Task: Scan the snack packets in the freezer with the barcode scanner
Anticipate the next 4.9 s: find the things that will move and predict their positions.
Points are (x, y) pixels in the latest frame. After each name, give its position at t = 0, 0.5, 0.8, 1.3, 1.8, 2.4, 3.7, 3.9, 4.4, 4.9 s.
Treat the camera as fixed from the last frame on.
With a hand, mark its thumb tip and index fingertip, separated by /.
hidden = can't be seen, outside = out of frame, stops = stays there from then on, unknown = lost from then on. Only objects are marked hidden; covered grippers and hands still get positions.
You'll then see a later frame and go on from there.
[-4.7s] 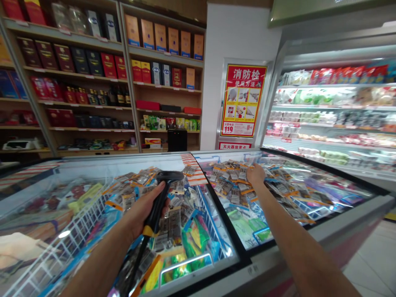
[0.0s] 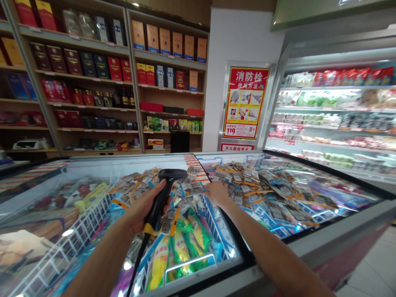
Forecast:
black and yellow barcode scanner: (162, 196) (164, 196) (168, 198) (169, 199) (169, 199) (161, 196) (161, 196) (164, 197) (168, 199) (167, 199)
blue-edged snack packet: hidden (198, 186) (214, 175) (215, 178) (239, 167) (250, 173) hidden hidden hidden hidden
orange-edged snack packet: hidden hidden hidden hidden hidden hidden (187, 186) (193, 185) (204, 175) (203, 174)
left hand: (167, 182)/(174, 190) (169, 183)/(173, 194) (173, 186)/(178, 194) (173, 186)/(181, 193) (173, 187)/(176, 198) (165, 184)/(171, 191) (165, 182)/(173, 190) (168, 183)/(174, 191) (172, 186)/(176, 196) (172, 186)/(177, 194)
right hand: (204, 192)/(207, 191) (199, 190)/(207, 181) (217, 175)/(220, 167) (219, 177)/(220, 168) (244, 163)/(249, 156) (252, 167)/(252, 166) (190, 187)/(193, 182) (195, 190)/(198, 185) (209, 174)/(207, 171) (209, 175)/(207, 172)

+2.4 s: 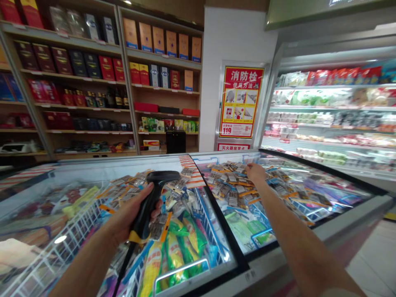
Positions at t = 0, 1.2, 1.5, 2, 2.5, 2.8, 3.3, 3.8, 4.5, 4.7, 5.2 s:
orange-edged snack packet: hidden (181, 188) (187, 187) (199, 176) (197, 176) (195, 177) (206, 173) (216, 170) hidden hidden hidden
right hand: (247, 167)/(247, 166) (184, 189)/(187, 184) (189, 192)/(192, 187) (204, 175)/(202, 172) stops

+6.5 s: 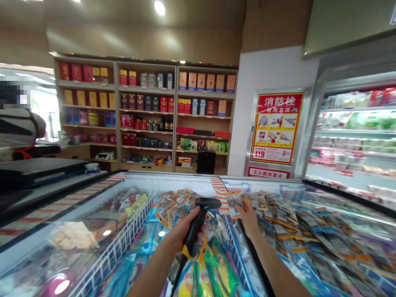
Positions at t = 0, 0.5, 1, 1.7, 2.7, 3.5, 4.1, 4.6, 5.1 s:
black and yellow barcode scanner: (197, 222) (202, 225) (200, 224) (189, 214) (192, 217) (197, 221) (200, 222) stops
orange-edged snack packet: (236, 204) (236, 205) (248, 199) hidden hidden hidden hidden hidden hidden
blue-edged snack packet: hidden hidden hidden hidden (219, 208) (233, 200) (242, 204) (242, 210) (235, 208)
left hand: (197, 207)/(204, 219) (204, 213)/(209, 224) (204, 212)/(208, 221) (191, 203)/(199, 209) (194, 205)/(201, 215) (199, 208)/(206, 217) (202, 209)/(206, 220) stops
right hand: (235, 205)/(235, 199) (239, 208)/(239, 201) (253, 201)/(255, 194) (270, 199)/(270, 195) (223, 207)/(223, 203) (238, 205)/(235, 202) (246, 199)/(248, 194) (241, 204)/(240, 200) (237, 212)/(239, 195)

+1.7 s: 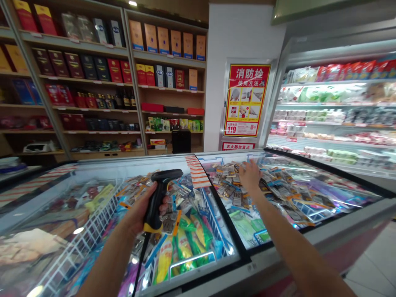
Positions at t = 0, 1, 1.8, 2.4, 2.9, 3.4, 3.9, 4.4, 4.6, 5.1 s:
black and yellow barcode scanner: (158, 196) (162, 199) (167, 201) (171, 201) (171, 203) (172, 203) (172, 203) (170, 202) stops
blue-edged snack packet: hidden (194, 184) (208, 175) (215, 176) (215, 182) (209, 181) (214, 178) (216, 175) (232, 164) (256, 166)
left hand: (159, 185)/(169, 190) (163, 187)/(172, 195) (169, 189)/(178, 195) (172, 189)/(178, 198) (174, 190)/(179, 199) (174, 191)/(180, 200) (174, 191)/(178, 202) (172, 190)/(180, 198) (174, 191)/(182, 195) (172, 191)/(176, 199)
right hand: (239, 168)/(239, 165) (197, 183)/(198, 179) (211, 178)/(209, 176) (219, 171)/(220, 166) (214, 177)/(214, 173) (210, 185)/(213, 169) (216, 181)/(214, 178) (218, 178)/(217, 175) (231, 168)/(236, 160) (261, 167)/(261, 164)

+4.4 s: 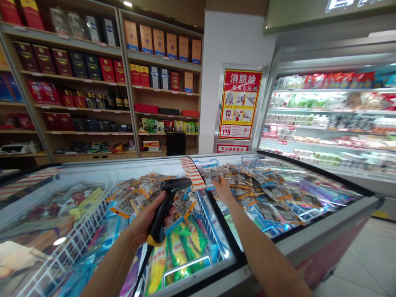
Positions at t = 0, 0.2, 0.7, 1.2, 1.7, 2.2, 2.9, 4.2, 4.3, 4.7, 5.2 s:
black and yellow barcode scanner: (165, 206) (166, 207) (164, 205) (160, 204) (157, 202) (166, 206) (168, 207) (160, 205) stops
blue-edged snack packet: (212, 177) (227, 167) (250, 169) hidden hidden hidden hidden hidden hidden hidden hidden
blue-edged snack packet: hidden hidden hidden hidden (183, 197) (210, 182) (206, 183) hidden hidden hidden hidden
left hand: (167, 194)/(175, 201) (169, 195)/(177, 199) (167, 194)/(171, 202) (163, 192)/(169, 199) (159, 190)/(166, 198) (168, 195)/(174, 203) (170, 195)/(177, 203) (163, 193)/(168, 202) (161, 193)/(167, 202) (159, 192)/(163, 202) (160, 192)/(168, 199)
right hand: (214, 180)/(212, 177) (227, 170)/(231, 162) (255, 169)/(255, 166) (238, 167)/(236, 165) (181, 194)/(189, 198) (213, 172)/(212, 171) (212, 173)/(210, 172) (220, 178)/(222, 176) (217, 178)/(219, 174) (184, 193)/(181, 189) (197, 188)/(205, 184)

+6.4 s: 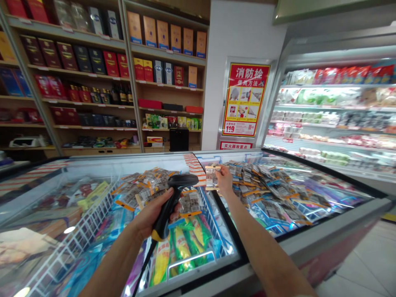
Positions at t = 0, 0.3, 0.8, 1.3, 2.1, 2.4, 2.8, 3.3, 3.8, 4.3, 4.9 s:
black and yellow barcode scanner: (170, 201) (171, 202) (170, 200) (171, 198) (160, 197) (162, 199) (163, 200) (166, 202) (170, 202) (168, 200) (154, 197)
clear snack packet with yellow edges: (212, 177) (213, 177) (216, 177) (255, 191) (260, 222) stops
orange-edged snack packet: hidden hidden hidden hidden hidden (188, 202) (200, 196) (212, 183) (213, 180) hidden hidden
left hand: (175, 190)/(182, 198) (174, 189)/(181, 199) (174, 189)/(180, 198) (175, 186)/(178, 196) (163, 186)/(170, 192) (166, 188)/(172, 194) (167, 188)/(172, 196) (170, 188)/(176, 195) (172, 189)/(181, 198) (172, 189)/(177, 196) (158, 185)/(164, 191)
right hand: (217, 172)/(217, 166) (218, 172)/(219, 166) (221, 173)/(222, 168) (262, 181)/(260, 177) (196, 194)/(203, 199) (188, 202)/(185, 195) (207, 194)/(198, 188) (214, 179)/(214, 179) (216, 178)/(217, 177) unknown

